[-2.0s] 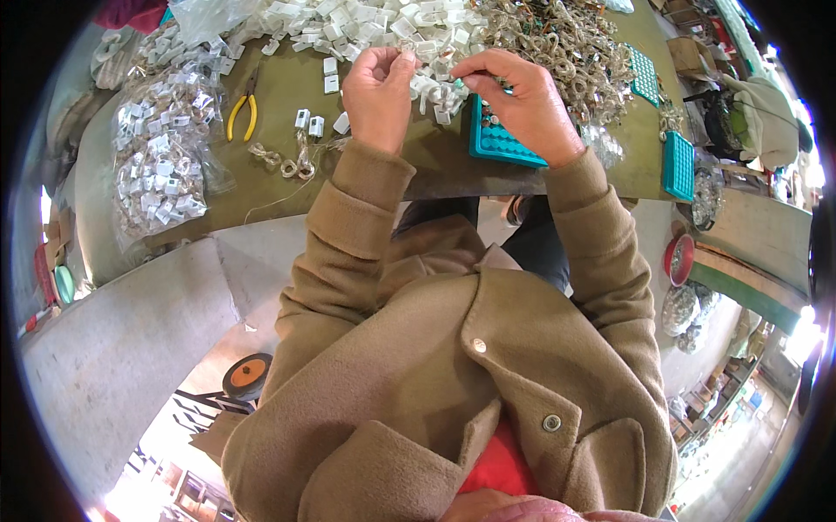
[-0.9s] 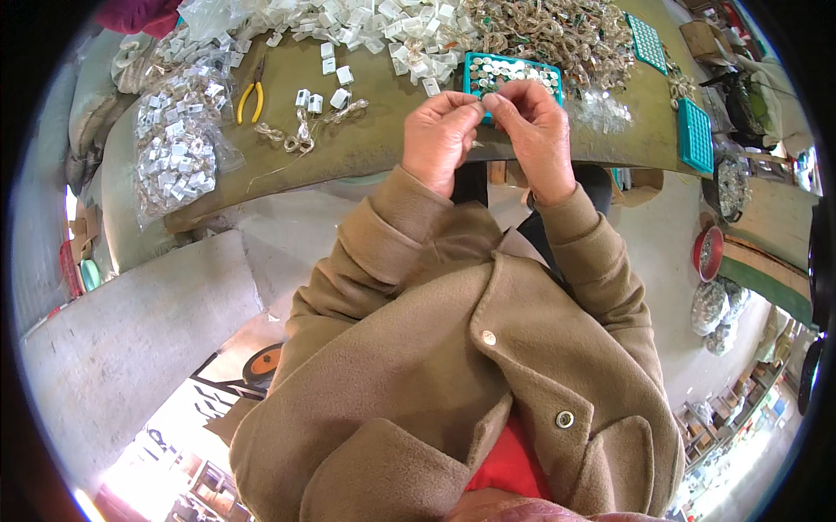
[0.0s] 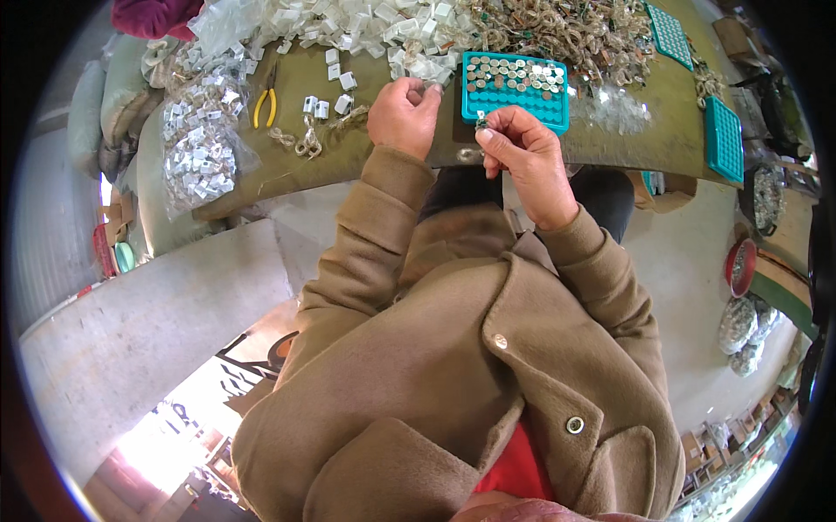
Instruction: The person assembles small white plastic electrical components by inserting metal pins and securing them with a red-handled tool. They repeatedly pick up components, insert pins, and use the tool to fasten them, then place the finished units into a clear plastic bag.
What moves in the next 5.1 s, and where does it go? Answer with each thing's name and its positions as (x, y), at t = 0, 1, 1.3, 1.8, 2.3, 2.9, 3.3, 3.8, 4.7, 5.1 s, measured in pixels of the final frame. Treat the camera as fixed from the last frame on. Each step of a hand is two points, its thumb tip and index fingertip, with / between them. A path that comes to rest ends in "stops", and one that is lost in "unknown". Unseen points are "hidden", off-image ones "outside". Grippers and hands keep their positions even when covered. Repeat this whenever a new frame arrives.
white hinged plastic battery case: hidden (448, 129) (451, 116) (461, 106) (455, 97) (446, 92) (455, 93) (427, 116) (379, 129) (462, 132)
coiled LED wire with circuit board: (469, 154) (479, 188) (474, 186) (477, 184) (471, 171) (459, 162) (468, 156) (466, 164) (416, 160) (490, 172)
left hand: (437, 90)/(420, 90) (430, 124)/(440, 123) (451, 134)/(457, 118) (455, 129)/(458, 106) (449, 120)/(452, 97) (442, 114)/(444, 91) (448, 116)/(452, 94) (421, 119)/(436, 114) (385, 143)/(395, 135) (465, 148)/(475, 143)
right hand: (482, 130)/(487, 132) (473, 139)/(475, 139) (479, 136)/(477, 138) (476, 137)/(472, 136) (470, 128)/(470, 125) (460, 120)/(458, 107) (461, 116)/(460, 115) (459, 133)/(461, 119) (428, 116)/(429, 114) (542, 83)/(541, 80)

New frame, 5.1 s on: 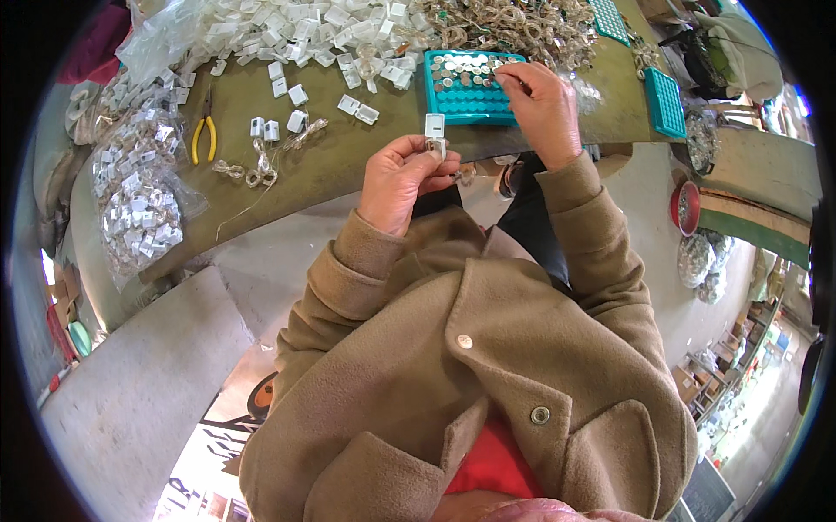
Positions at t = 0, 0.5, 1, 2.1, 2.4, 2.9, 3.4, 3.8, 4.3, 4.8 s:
white hinged plastic battery case: (435, 134) (431, 120) (427, 106) (413, 109) (413, 106) (419, 119) (428, 120) (450, 128) (455, 136) (469, 151)
coiled LED wire with circuit board: (464, 171) (459, 160) (453, 149) (438, 160) (438, 151) hidden hidden hidden (470, 189) (476, 193)
stack of silver button batteries: hidden hidden (480, 92) (443, 95) (432, 97) (429, 115) (426, 134) (451, 144) (457, 148) hidden
right hand: (503, 76)/(501, 74) (487, 80)/(484, 74) (476, 94)/(478, 88) (445, 90)/(434, 83) (446, 99)/(439, 90) (445, 133)/(431, 126) (436, 129)/(434, 104) (452, 124)/(433, 136) (457, 124)/(435, 121) (471, 162)/(456, 133)

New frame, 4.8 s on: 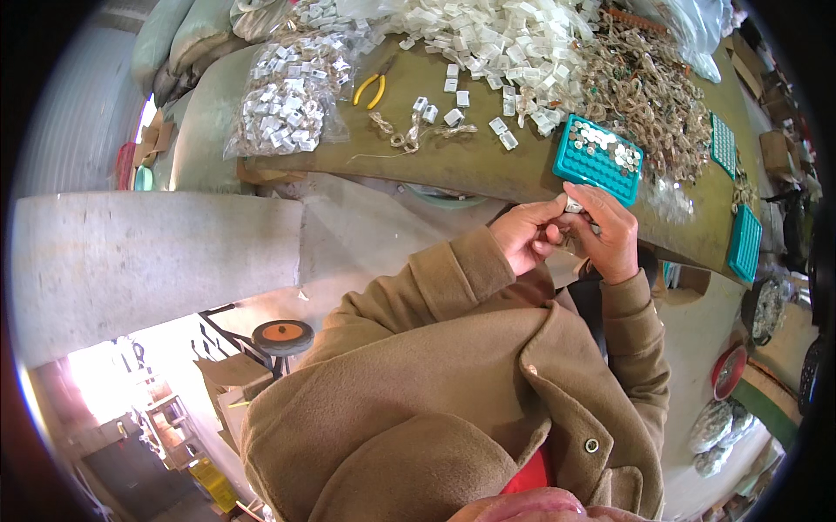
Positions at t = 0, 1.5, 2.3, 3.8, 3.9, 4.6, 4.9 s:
white hinged plastic battery case: (573, 205) (579, 231) (588, 225) (580, 208) (580, 208) (568, 208) (562, 206)
coiled LED wire with circuit board: (564, 240) (556, 262) (561, 256) (556, 247) (557, 246) (548, 243) (540, 240)
small clear plastic tab: hidden hidden (606, 229) (591, 215) (592, 213) hidden hidden
left hand: (558, 192)/(567, 208) (581, 232)/(585, 235) (582, 216)/(590, 233) (570, 199)/(581, 209) (571, 200)/(582, 211) (564, 199)/(570, 212) (558, 196)/(563, 209)
right hand: (571, 214)/(570, 184) (621, 238)/(632, 213) (615, 230)/(613, 227) (596, 214)/(594, 212) (596, 213)/(593, 211) (583, 214)/(582, 211) (576, 210)/(575, 208)

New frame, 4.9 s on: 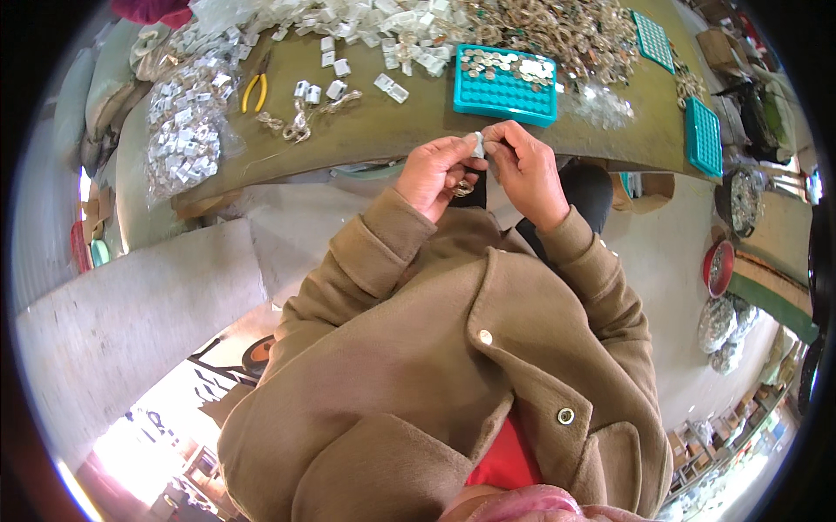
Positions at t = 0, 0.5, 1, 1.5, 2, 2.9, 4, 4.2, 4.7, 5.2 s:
white hinged plastic battery case: (477, 145) (364, 84) (329, 78) stops
coiled LED wire with circuit board: (461, 188) (344, 111) (314, 115) stops
white hinged plastic battery case: (391, 87) (391, 87) (385, 86) (400, 101) (377, 80) (428, 111) (458, 102) (466, 102) (474, 108) (437, 102)
coiled LED wire with circuit board: hidden hidden hidden hidden hidden (471, 143) (459, 171) (456, 163) (471, 164) (466, 162)
left hand: (468, 135)/(478, 148) (364, 94)/(355, 82) (375, 103)/(388, 102) (392, 93)/(413, 98) (394, 81)/(400, 64) (450, 119)/(450, 113) (452, 121)/(457, 103) (457, 123)/(462, 99) (468, 128)/(469, 111) (435, 104)/(446, 101)
right hand: (493, 145)/(491, 142) (422, 110)/(422, 103) (397, 102)/(397, 83) (454, 41)/(450, 40) (416, 70)/(413, 67) (463, 107)/(461, 107) (475, 127)/(473, 129) (472, 125)/(468, 124) (480, 127)/(475, 128) (465, 137)/(475, 131)

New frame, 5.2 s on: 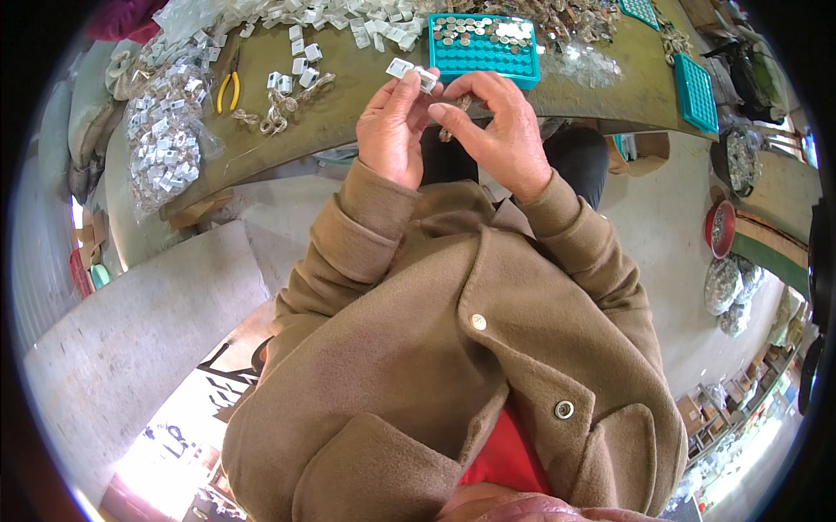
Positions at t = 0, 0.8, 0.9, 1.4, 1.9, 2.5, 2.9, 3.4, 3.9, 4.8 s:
white hinged plastic battery case: (411, 74) (420, 77) (421, 78) (415, 79) (419, 74) (423, 81) (409, 83) (430, 88) (426, 69) (428, 62)
coiled LED wire with circuit board: (448, 132) (468, 124) (471, 124) (464, 130) (460, 130) (458, 132) (456, 134) (467, 131) (458, 90) (451, 103)
left hand: (408, 76)/(421, 72) (416, 80)/(427, 72) (416, 83)/(429, 75) (408, 82)/(423, 76) (421, 79)/(425, 77) (434, 91)/(431, 79) (416, 88)/(416, 76) (408, 87)/(430, 80) (424, 83)/(436, 76) (418, 76)/(432, 71)
right hand: (443, 106)/(454, 99) (460, 89)/(454, 96) (465, 93)/(456, 102) (451, 99)/(447, 105) (453, 90)/(454, 92) (450, 98)/(464, 100) (450, 96)/(468, 104) (455, 96)/(462, 104) (499, 43)/(495, 40) (471, 43)/(467, 35)

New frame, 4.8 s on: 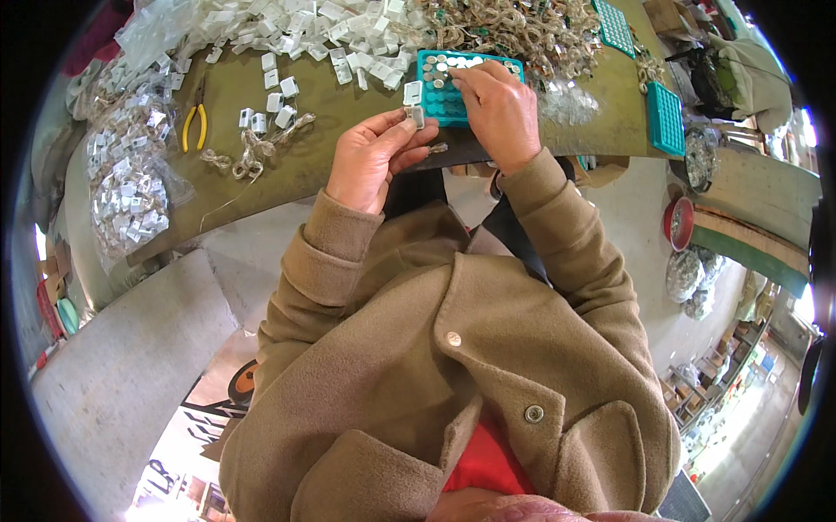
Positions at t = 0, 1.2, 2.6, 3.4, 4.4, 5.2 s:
white hinged plastic battery case: (414, 103) (412, 105) (415, 111) (431, 117) (459, 131) (468, 162)
coiled LED wire with circuit board: (438, 147) (435, 150) (430, 161) (447, 163) hidden (473, 195)
stack of silver button batteries: hidden (441, 80) (462, 90) (433, 127) (459, 148) hidden
left hand: (405, 119)/(417, 111) (404, 121)/(413, 112) (408, 120)/(418, 123) (427, 133)/(435, 122) (442, 147)/(459, 135) (447, 148)/(462, 165)
right hand: (459, 83)/(455, 73) (457, 83)/(447, 78) (467, 92)/(465, 83) (446, 118)/(443, 109) (458, 127)/(454, 143) (477, 169)/(468, 143)

